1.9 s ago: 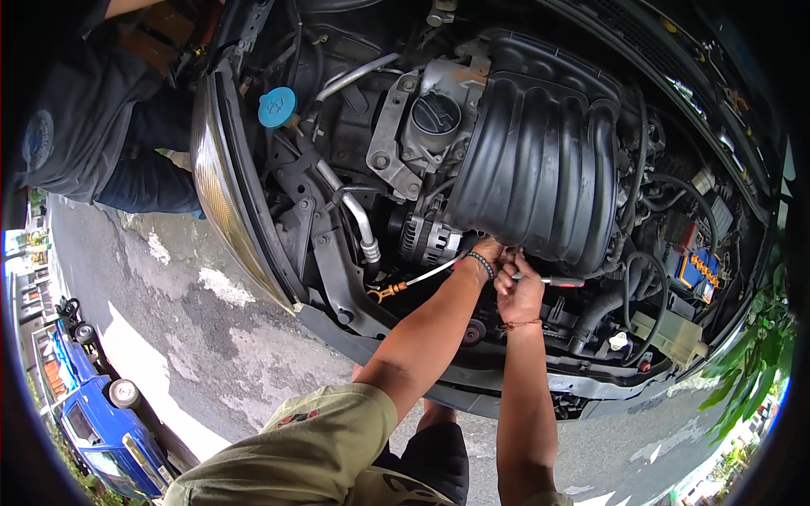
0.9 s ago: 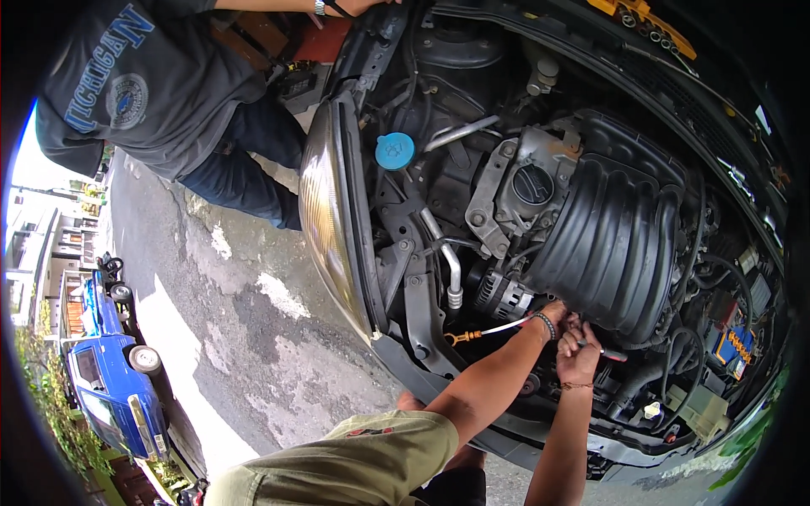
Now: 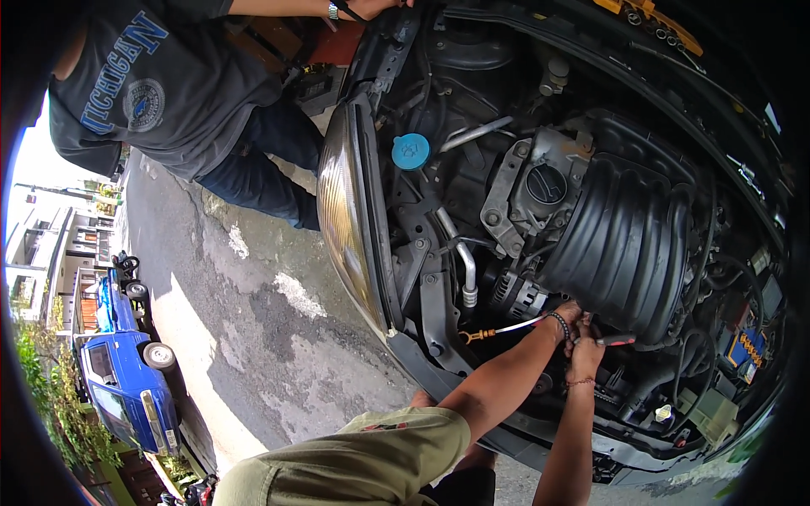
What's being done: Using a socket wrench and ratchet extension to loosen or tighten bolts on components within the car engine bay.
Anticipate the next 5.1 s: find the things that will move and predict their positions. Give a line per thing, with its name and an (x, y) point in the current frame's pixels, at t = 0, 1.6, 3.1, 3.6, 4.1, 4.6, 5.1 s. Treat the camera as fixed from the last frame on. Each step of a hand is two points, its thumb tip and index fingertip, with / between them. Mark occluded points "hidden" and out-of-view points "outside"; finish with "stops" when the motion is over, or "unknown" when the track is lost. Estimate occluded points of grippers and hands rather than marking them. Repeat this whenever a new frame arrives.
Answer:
ratchet wrench with red and black handle and extension: (605, 340) (614, 356) (608, 347) (601, 342) (593, 322) (587, 297) (554, 293)
left hand: (591, 297)/(589, 309) (594, 298)/(587, 307) (589, 287)/(579, 303) (585, 297)/(577, 306) (570, 276)/(573, 290) (590, 270)/(595, 281) (594, 266)/(598, 278)
right hand: (584, 321)/(582, 320) (587, 325)/(584, 325) (587, 321)/(586, 319) (584, 318)/(579, 318) (582, 312)/(581, 310) (582, 312)/(581, 310) (582, 304)/(593, 303)

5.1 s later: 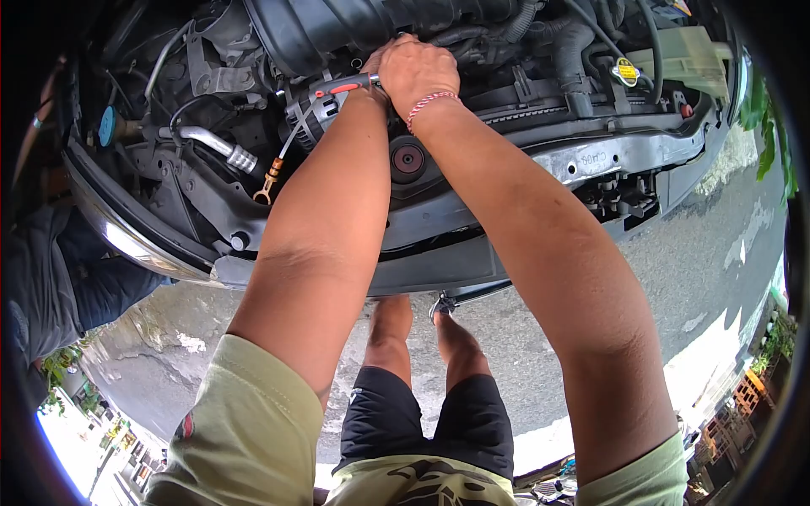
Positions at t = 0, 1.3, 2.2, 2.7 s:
ratchet wrench with red and black handle and extension: (357, 83) (478, 74) (465, 81) (432, 89)
left hand: (394, 37)/(411, 42) (422, 59)/(437, 70) (388, 72)/(404, 80) (389, 69)/(409, 74)
right hand: (394, 62)/(413, 53) (426, 72)/(421, 79) (412, 70)/(405, 70) (421, 89)/(427, 82)

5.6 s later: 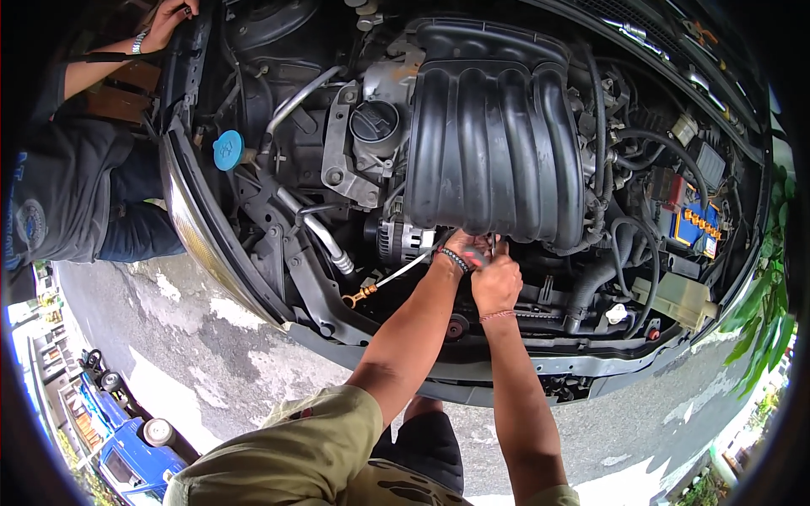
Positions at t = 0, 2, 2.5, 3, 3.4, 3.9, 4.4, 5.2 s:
ratchet wrench with red and black handle and extension: (478, 259) (455, 263) (482, 266) (482, 275) (523, 351) stops
left hand: (483, 217)/(488, 229) (481, 211)/(487, 220) (487, 214)/(489, 226) (481, 207)/(490, 225) (475, 218)/(478, 218) (468, 208)/(466, 217) stops
right hand: (485, 250)/(492, 243) (485, 249)/(486, 242) (490, 249)/(496, 247) (489, 270)/(497, 265) (529, 326)/(534, 317) stops

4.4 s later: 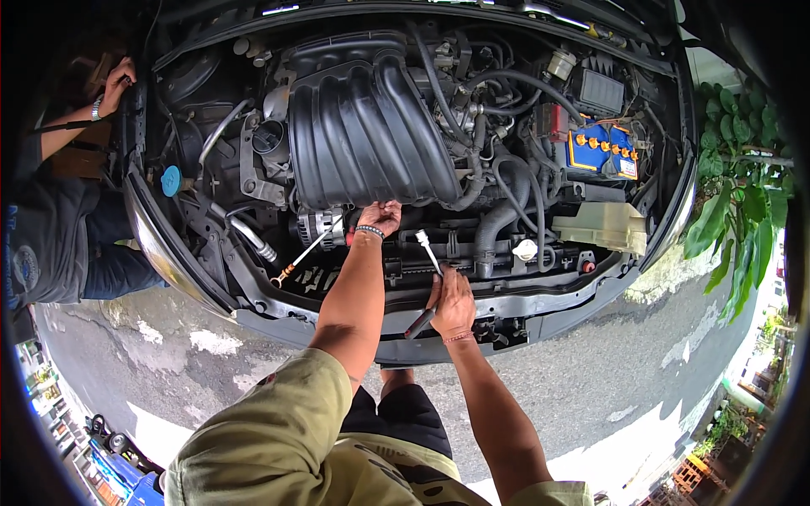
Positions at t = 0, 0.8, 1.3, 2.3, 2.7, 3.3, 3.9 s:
ratchet wrench with red and black handle and extension: (433, 304) (438, 302) (433, 304) (435, 293) (441, 297) (440, 299) (448, 292)
small metal bolt: hidden hidden hidden (377, 228) (330, 157) hidden hidden
left hand: (382, 197)/(380, 202) (382, 195)/(383, 205) (381, 199)/(383, 199) (362, 226)/(382, 227) (294, 164)/(326, 153) (252, 8)/(243, 14) (305, 232)/(303, 226)

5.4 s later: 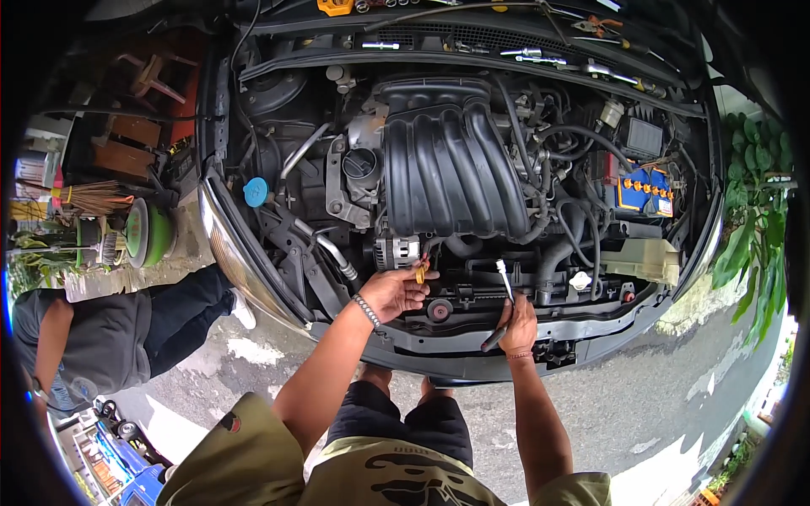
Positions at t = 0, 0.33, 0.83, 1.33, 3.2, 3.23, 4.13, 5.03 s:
ratchet wrench with red and black handle and extension: (506, 320) (506, 320) (506, 321) (510, 323) (398, 277) (393, 278) (422, 267) (425, 261)
oil dipstick with orange-yellow ring handle: (421, 271) (443, 258) (428, 244) (429, 238) stops
left hand: (422, 262)/(429, 278) (429, 249)/(447, 270) (423, 244)/(431, 252) (423, 237)/(435, 242) (404, 246)/(405, 244) (404, 246)/(405, 244) (401, 236)/(400, 237) (408, 242)/(411, 248)
right hand: (511, 301)/(513, 297) (509, 300)/(513, 294) (511, 301)/(514, 294) (513, 301)/(515, 294) (401, 264)/(405, 252) (401, 263)/(405, 251) (401, 267)/(400, 272) (411, 260)/(414, 262)

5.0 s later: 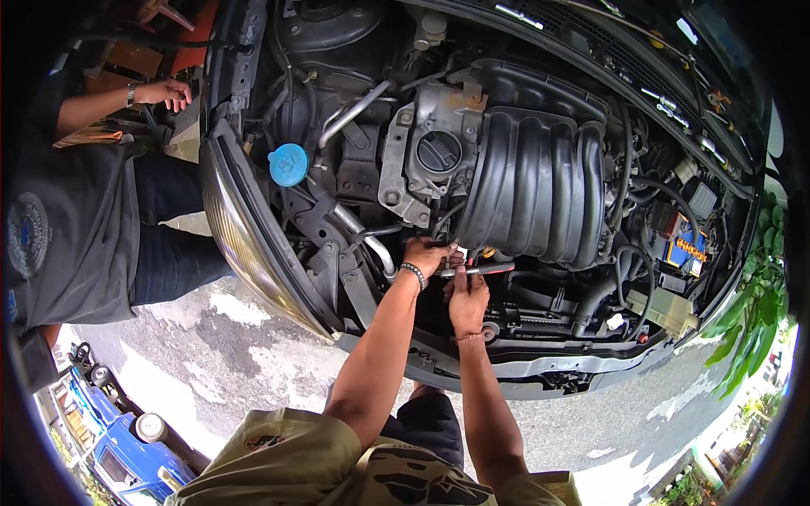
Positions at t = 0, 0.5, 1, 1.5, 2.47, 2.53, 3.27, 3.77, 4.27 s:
left hand: (451, 242)/(452, 248) (456, 250)/(445, 255) (448, 253)/(439, 251) (443, 246)/(430, 243) (449, 238)/(439, 237) (448, 237)/(448, 239) (449, 244)/(445, 227) (434, 241)/(428, 225) (454, 234)/(453, 237)
right hand: (456, 267)/(457, 268) (456, 265)/(464, 264) (454, 269)/(458, 273) (448, 262)/(453, 262) (453, 264)/(457, 262) (457, 264)/(462, 262) (441, 271)/(445, 261) (433, 270)/(445, 269) (445, 268)/(443, 256)

